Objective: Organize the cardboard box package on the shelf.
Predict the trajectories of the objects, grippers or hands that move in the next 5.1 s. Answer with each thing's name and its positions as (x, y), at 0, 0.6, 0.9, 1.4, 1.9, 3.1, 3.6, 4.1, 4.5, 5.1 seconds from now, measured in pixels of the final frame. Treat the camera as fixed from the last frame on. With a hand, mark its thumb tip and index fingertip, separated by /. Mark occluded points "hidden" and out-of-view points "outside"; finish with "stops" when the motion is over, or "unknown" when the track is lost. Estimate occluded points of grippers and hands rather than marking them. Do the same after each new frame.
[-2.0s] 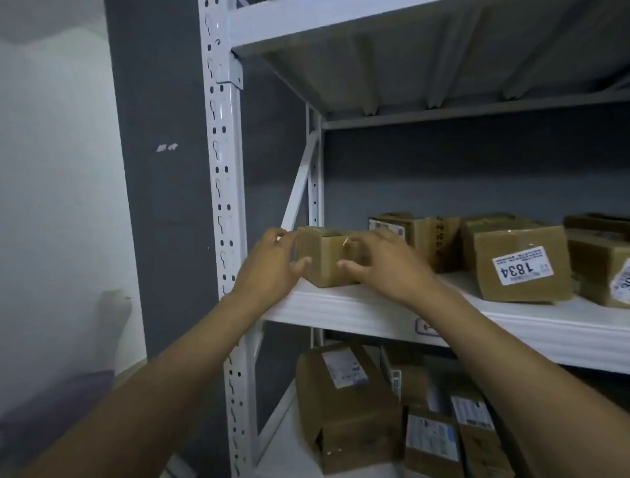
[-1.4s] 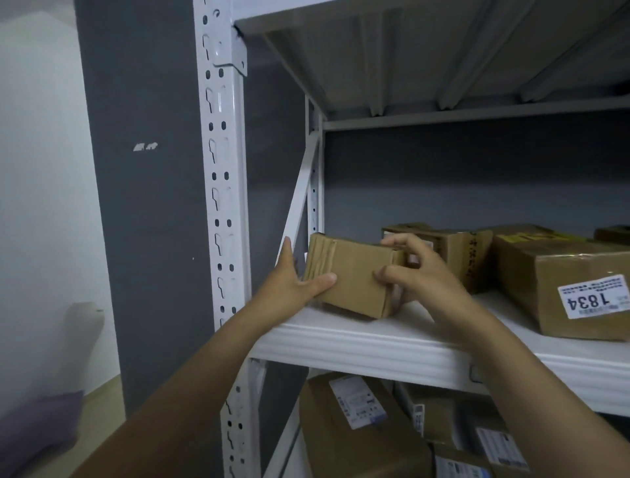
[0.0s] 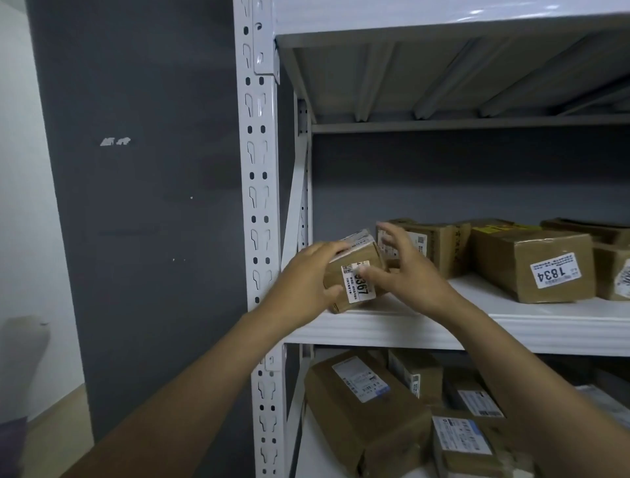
small cardboard box labeled 9367: (354, 272) (313, 281) (332, 298) (307, 275) (307, 275) (307, 275) (307, 275) (307, 275) (325, 275) (324, 273)
flat cardboard box labeled 6321: hidden (384, 263) (384, 263) (363, 254) (406, 266) (487, 268) (469, 271) (423, 288) (398, 287) (386, 264)
left hand: (345, 286)/(349, 235) (315, 283)/(325, 245) (370, 255)/(366, 233) (415, 273)/(386, 250) (461, 291)/(415, 264) (444, 296)/(427, 233) (431, 289)/(418, 241) (402, 317)/(389, 243) (363, 315)/(351, 240) (342, 299)/(333, 239)
right hand: (360, 264)/(369, 231) (328, 281)/(323, 248) (404, 274)/(398, 263) (446, 281)/(435, 257) (467, 290)/(448, 266) (521, 286)/(560, 216) (511, 304)/(516, 254) (461, 292)/(453, 276) (405, 315)/(396, 271) (375, 282)/(403, 236)

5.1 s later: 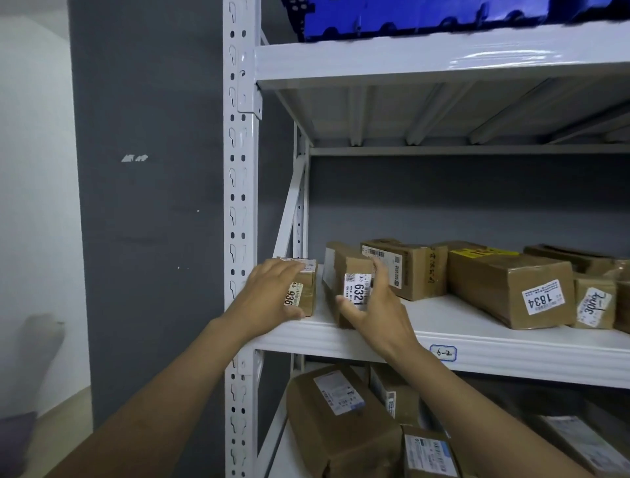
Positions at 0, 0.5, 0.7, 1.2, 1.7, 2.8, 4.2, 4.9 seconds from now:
small cardboard box labeled 9367: (299, 287) (294, 287) (298, 289) (280, 286) stops
flat cardboard box labeled 6321: (348, 281) (322, 281) (323, 282) (333, 279) stops
cardboard box labeled 9082: (404, 268) (404, 268) (404, 268) (426, 268) (410, 269) (419, 288) (423, 279) (379, 284)
long cardboard box labeled 1834: (510, 286) (510, 286) (510, 286) (510, 286) (522, 274) (533, 280) stops
left hand: (308, 311)/(305, 255) (305, 308)/(304, 254) (319, 293)/(313, 237) (424, 271)/(418, 243) (430, 265)/(418, 242) (416, 273)/(412, 248) (430, 284)/(404, 262) (336, 293)/(326, 245)
right hand: (336, 296)/(366, 256) (316, 304)/(334, 245) (325, 302)/(342, 256) (454, 287)/(456, 262) (473, 277)/(476, 259) (439, 265)/(438, 234) (446, 258)/(443, 235) (385, 288)/(400, 247)

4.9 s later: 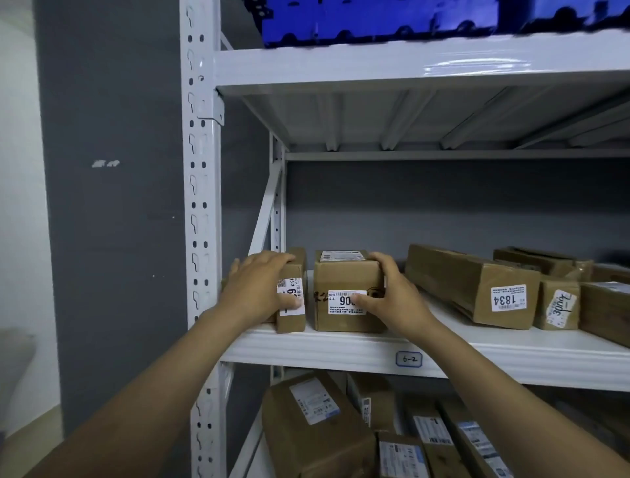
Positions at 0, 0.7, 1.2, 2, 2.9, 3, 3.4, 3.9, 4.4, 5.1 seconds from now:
long cardboard box labeled 1834: (472, 286) (472, 286) (509, 288) (463, 291) (448, 291) (439, 289) (426, 294) (400, 290) (405, 285) (405, 285)
narrow cardboard box labeled 3009: (558, 303) (558, 303) (558, 303) (558, 303) (558, 303) (558, 303) (558, 303) (558, 303) (545, 294) (528, 298)
long cardboard box labeled 5428: (606, 310) (606, 310) (606, 310) (606, 310) (606, 310) (606, 310) (606, 310) (606, 310) (606, 310) (628, 312)
left hand: (302, 301)/(292, 252) (338, 284)/(338, 236) (497, 292)/(486, 246) (465, 293)/(448, 262) (441, 303)/(421, 248) (436, 301)/(416, 254) (418, 287)/(402, 249) (382, 297)/(368, 246) (505, 285)/(495, 248) (574, 289)/(533, 271)
right hand: (350, 295)/(366, 253) (375, 294)/(391, 245) (524, 298)/(519, 264) (486, 270)/(477, 258) (457, 287)/(466, 246) (452, 289)/(448, 250) (434, 293)/(427, 255) (407, 293)/(404, 258) (552, 304)/(544, 291) (617, 305)/(609, 283)

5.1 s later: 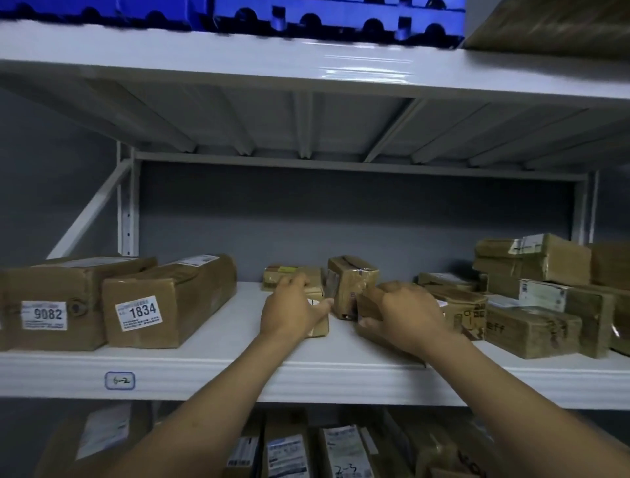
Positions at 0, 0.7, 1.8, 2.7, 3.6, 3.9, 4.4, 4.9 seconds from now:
narrow cardboard box labeled 3009: (309, 307) (289, 284) (225, 313) stops
cardboard box with yellow sticker, labeled 5611: (287, 276) (287, 276) (287, 276) (298, 277) (296, 290) (302, 292) (306, 304) (301, 310)
small taped cardboard box labeled 6023: (351, 285) (351, 285) (351, 285) (351, 285) (358, 280) (358, 281) (362, 274) (362, 274)
left hand: (332, 298)/(308, 280) (281, 328)/(265, 244) (184, 323)/(188, 267) (308, 276)/(307, 264) (333, 280)/(324, 272) (320, 294)/(324, 277) (296, 305)/(325, 287) (314, 326)/(321, 291)
right hand: (359, 314)/(365, 292) (282, 252)/(269, 275) (205, 322)/(211, 294) (336, 284)/(335, 268) (345, 274)/(339, 264) (345, 277)/(340, 265) (324, 292)/(324, 275) (333, 293)/(327, 296)

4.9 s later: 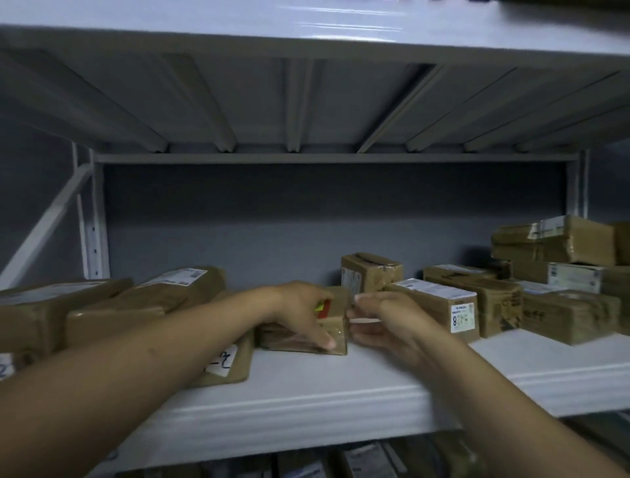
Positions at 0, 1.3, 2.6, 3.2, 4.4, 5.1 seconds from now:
cardboard box with yellow sticker, labeled 5611: (310, 323) (405, 323) (333, 342) (288, 348) (316, 350) (316, 350)
long cardboard box labeled 5428: (438, 307) (438, 307) (438, 307) (438, 307) (448, 308) (432, 318)
left hand: (334, 345)/(334, 300) (363, 359)/(285, 264) (285, 389)/(258, 300) (258, 396)/(242, 313) (472, 347)/(451, 282) (435, 342)/(419, 292)
right hand: (352, 302)/(345, 307) (464, 352)/(486, 283) (347, 334)/(368, 302) (300, 369)/(303, 323) (501, 323)/(474, 288) (449, 312)/(454, 283)

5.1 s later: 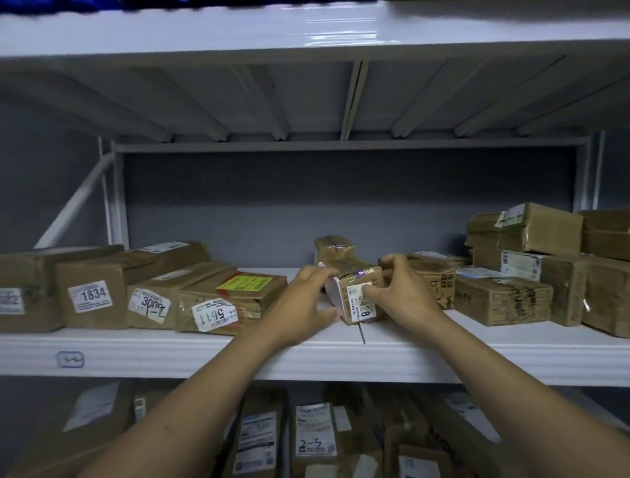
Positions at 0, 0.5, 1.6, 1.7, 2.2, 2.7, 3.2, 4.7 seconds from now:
long cardboard box labeled 5428: (354, 292) (342, 304) (294, 305) (295, 302) (295, 297) stops
small taped cardboard box labeled 6023: (335, 251) (335, 251) (335, 251) (335, 251) (335, 265) (330, 231) (355, 222) (410, 291)
left hand: (343, 310)/(339, 267) (331, 316)/(325, 258) (297, 304)/(298, 269) (304, 283)/(302, 267) (301, 260)/(293, 248) (302, 246)/(300, 218) (330, 255)/(332, 157) (400, 286)/(386, 242)
right hand: (364, 286)/(380, 262) (333, 293)/(335, 267) (315, 272)/(317, 269) (331, 259)/(337, 259) (311, 246)/(331, 235) (338, 225)/(347, 211) (352, 226)/(359, 185) (418, 291)/(444, 273)

